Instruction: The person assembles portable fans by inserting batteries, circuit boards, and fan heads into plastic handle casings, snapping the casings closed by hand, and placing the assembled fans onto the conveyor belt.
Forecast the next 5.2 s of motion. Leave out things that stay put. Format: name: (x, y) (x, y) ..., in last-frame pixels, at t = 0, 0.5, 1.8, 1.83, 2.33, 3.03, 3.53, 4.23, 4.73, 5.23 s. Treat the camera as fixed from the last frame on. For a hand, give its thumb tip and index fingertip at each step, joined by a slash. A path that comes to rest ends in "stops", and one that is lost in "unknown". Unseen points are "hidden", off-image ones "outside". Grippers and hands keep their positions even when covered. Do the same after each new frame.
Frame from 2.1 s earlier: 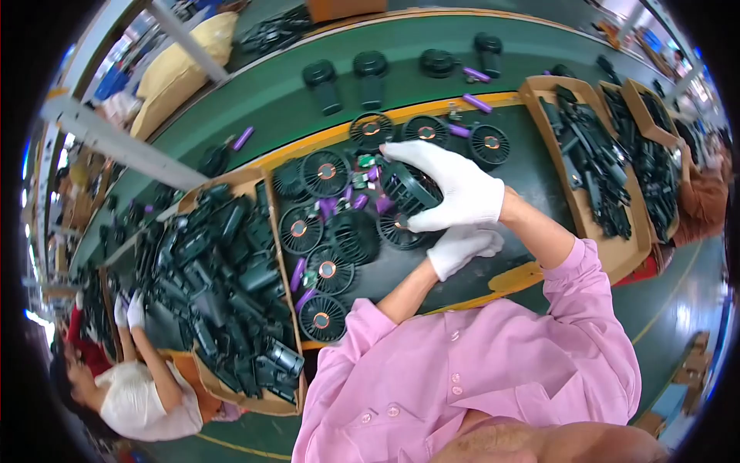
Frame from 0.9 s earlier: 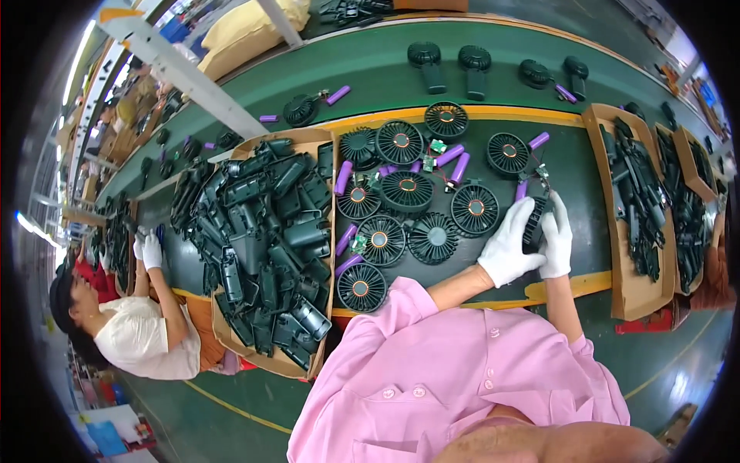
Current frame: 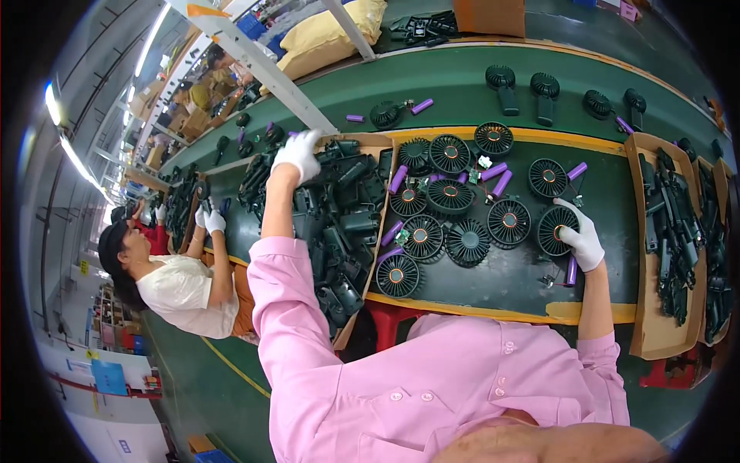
dark green round fan head: (557, 230) (568, 219) (584, 235) (583, 233) (578, 213) (563, 201) (555, 199) (572, 236) stops
dark green handle casing half: hidden (402, 161) (555, 273) (551, 282) (557, 263) (552, 265) (545, 267) (538, 286) (543, 289) (544, 288)
purple battery with wired circuit board: (571, 271) (571, 271) (571, 271) (571, 271) hidden hidden (566, 288) (567, 284) hidden hidden
left hand: (315, 158)/(322, 132) (415, 166)/(409, 149) (563, 259)/(562, 262) (564, 260)/(563, 263) (559, 246)/(559, 236) (557, 234)/(566, 245) (553, 232)/(562, 248) (561, 251)/(564, 270) (557, 251)/(562, 276) (557, 248)/(563, 277)
right hand: (562, 232)/(556, 204) (573, 220)/(569, 197) (588, 223)/(585, 204) (589, 224)/(586, 206) (548, 272)/(554, 253) (572, 258)/(571, 250) (556, 295)/(564, 268) (564, 294)/(555, 280) (558, 277)/(558, 266) (568, 274)/(570, 260)

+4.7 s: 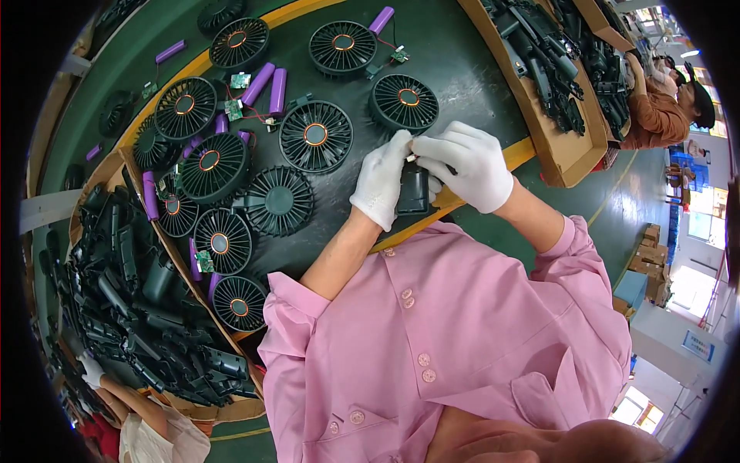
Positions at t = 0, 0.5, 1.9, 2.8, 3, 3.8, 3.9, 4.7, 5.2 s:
dark green round fan head: (405, 103) (406, 104) (392, 101) (387, 96) stops
dark green handle casing half: (413, 188) (414, 186) (416, 188) (412, 175) (410, 177) (405, 181) (405, 183) (407, 174) (407, 170)
purple battery with wired circuit board: hidden hidden hidden (445, 161) (436, 168) (416, 182) (416, 179) (408, 178) (409, 181)
left hand: (403, 132)/(427, 157) (401, 129)/(429, 157) (416, 167)/(410, 145) (402, 135)/(415, 133) (402, 135)/(412, 134) (408, 135)/(414, 135) (408, 135)/(413, 136) (402, 131)/(415, 133) (355, 118)/(415, 117)
right hand: (425, 164)/(418, 152) (435, 152)/(428, 135) (421, 165)/(402, 142) (449, 180)/(449, 139) (439, 190)/(446, 145) (416, 206)/(422, 158) (421, 204)/(432, 169) (440, 177)/(431, 171) (428, 164)/(405, 160)

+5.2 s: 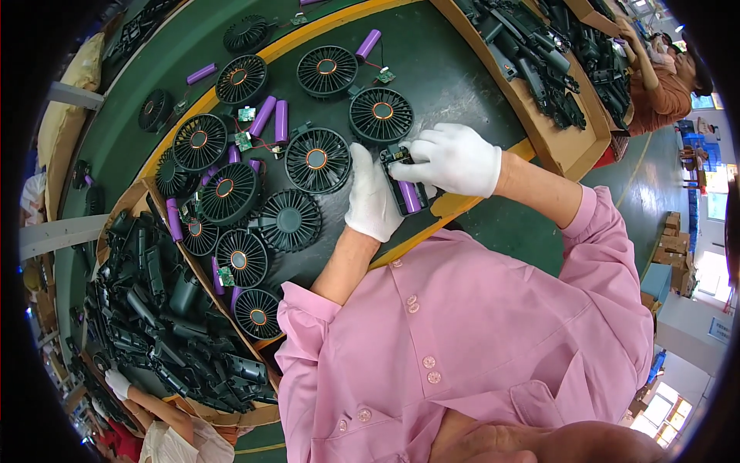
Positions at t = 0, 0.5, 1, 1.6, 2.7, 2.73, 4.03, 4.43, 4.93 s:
dark green round fan head: (382, 116) (376, 119) (386, 123) (375, 116) (378, 116) (378, 116) (396, 117) (385, 143) (384, 151)
dark green handle casing half: (405, 184) (402, 190) (410, 197) (411, 186) (416, 182) (415, 182) (425, 196) (434, 191) (429, 191)
dark green handle cover: hidden hidden (525, 49) (425, 136) (433, 152) (430, 154) (425, 190) (436, 186) (431, 186)
left hand: (351, 141)/(409, 133) (386, 154)/(403, 153) (397, 155)/(412, 159) (376, 144)/(417, 148) (402, 152)/(416, 144) (398, 149)/(415, 142) (420, 159)/(425, 150) (422, 178)/(422, 146) (420, 181)/(417, 152)
right hand: (425, 177)/(403, 175) (474, 106)/(466, 99) (524, 51)/(517, 32) (438, 142)/(433, 104) (441, 183)/(443, 125) (441, 184)/(443, 125) (429, 225)/(423, 159) (418, 207)/(419, 149) (404, 196)/(413, 161)

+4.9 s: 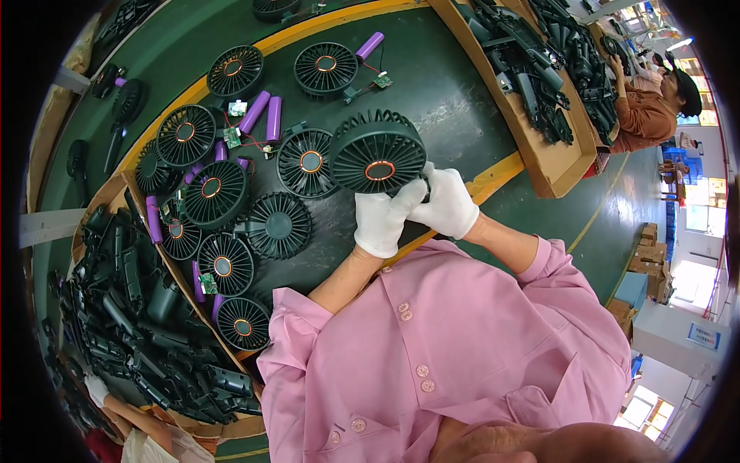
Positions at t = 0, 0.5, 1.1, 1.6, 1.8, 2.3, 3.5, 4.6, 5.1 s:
dark green round fan head: (377, 156) (368, 135) (375, 137) (375, 140) (381, 130) (436, 170) (344, 116) outside outside
dark green handle casing half: (421, 199) (428, 190) (433, 187) (429, 186) (431, 193) hidden (418, 175) outside outside
dark green handle cover: (423, 194) (430, 188) (436, 185) (431, 185) (433, 194) hidden (420, 173) outside outside
dark green round fan head: (275, 7) (275, 7) (275, 7) (275, 7) (275, 7) (275, 7) (275, 7) outside outside
left hand: (414, 189)/(411, 159) (402, 177)/(413, 154) (400, 176)/(399, 146) (403, 178)/(413, 164) (364, 156)/(419, 157) (428, 208)/(409, 152) (374, 161)/(389, 140) (402, 168)/(417, 155) (400, 161)/(416, 149)
right hand: (395, 204)/(404, 168) (410, 209)/(407, 176) (410, 209)/(407, 178) (404, 203)/(408, 179) (421, 184)/(409, 201) (438, 154)/(418, 147) (434, 167)/(406, 181) outside (218, 49)/outside

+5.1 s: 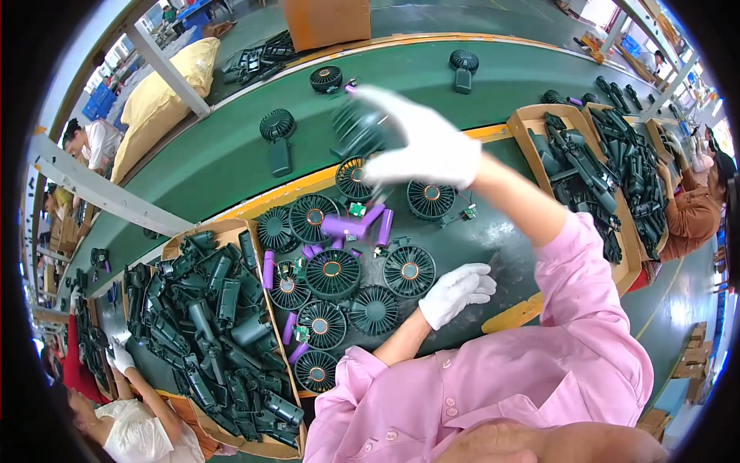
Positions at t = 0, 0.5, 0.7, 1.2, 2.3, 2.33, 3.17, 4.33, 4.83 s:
dark green round fan head: (362, 127) (287, 239) stops
dark green round fan head: (326, 79) (326, 79) (326, 79) (355, 80) (465, 246) (470, 243) (505, 226) (524, 251) (476, 285)
purple battery with wired circuit board: (351, 89) (366, 85) (369, 85) (394, 39) (483, 312) stops
dark green handle casing half: hidden hidden hidden hidden hidden hidden (460, 295) (480, 260) (456, 266)
left hand: (474, 279)/(488, 269) (479, 282)/(493, 274) (479, 282)/(494, 275) (476, 283)/(490, 273) (455, 278)/(451, 225) (421, 267)/(409, 220) (449, 314)/(457, 280) (492, 272)/(490, 249) (457, 245)/(478, 245)
right hand: (369, 177)/(359, 97) (337, 98)/(338, 82) (367, 95)/(365, 78) (390, 37)/(382, 40) (487, 245)/(462, 226) (488, 242)/(465, 227) (521, 221)/(499, 215) (534, 247)/(531, 223) (481, 297)/(481, 238)

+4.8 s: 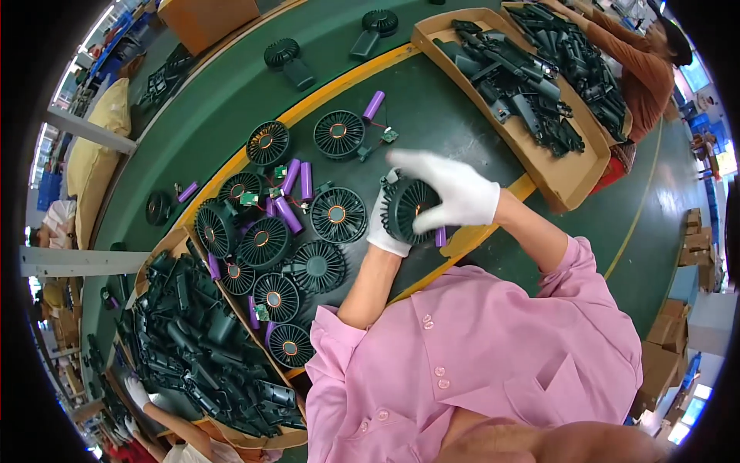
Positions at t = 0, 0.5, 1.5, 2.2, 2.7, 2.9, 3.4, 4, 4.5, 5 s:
dark green round fan head: (410, 210) (417, 148) (385, 146) (353, 146) (360, 142) (368, 144) (381, 156) (416, 161) (406, 162) (410, 163)
purple battery with wired circuit board: (441, 236) (441, 236) (459, 217) (443, 211) (458, 227) (463, 221) (471, 221) (461, 209) (457, 208) (454, 207)
dark green handle casing half: (391, 197) (421, 215) (394, 218) (397, 212) (397, 210) (397, 214) (411, 217) (426, 227) stops
left hand: (385, 176)/(406, 169) (428, 198)/(434, 190) (394, 189)/(407, 189) (373, 178)/(392, 176) (379, 175)/(397, 177) (380, 177)/(402, 178) (399, 181)/(413, 186) (431, 197)/(437, 202) (417, 186)/(432, 194) (408, 184)/(436, 198)
right hand: (419, 221)/(396, 158) (414, 141)/(408, 132) (422, 193)/(424, 218) (427, 211)/(417, 190) (457, 210)/(438, 210) (457, 215)/(458, 208) (458, 214)/(452, 212) (442, 202)/(432, 198) (445, 209)/(430, 204) (439, 199)/(423, 191)

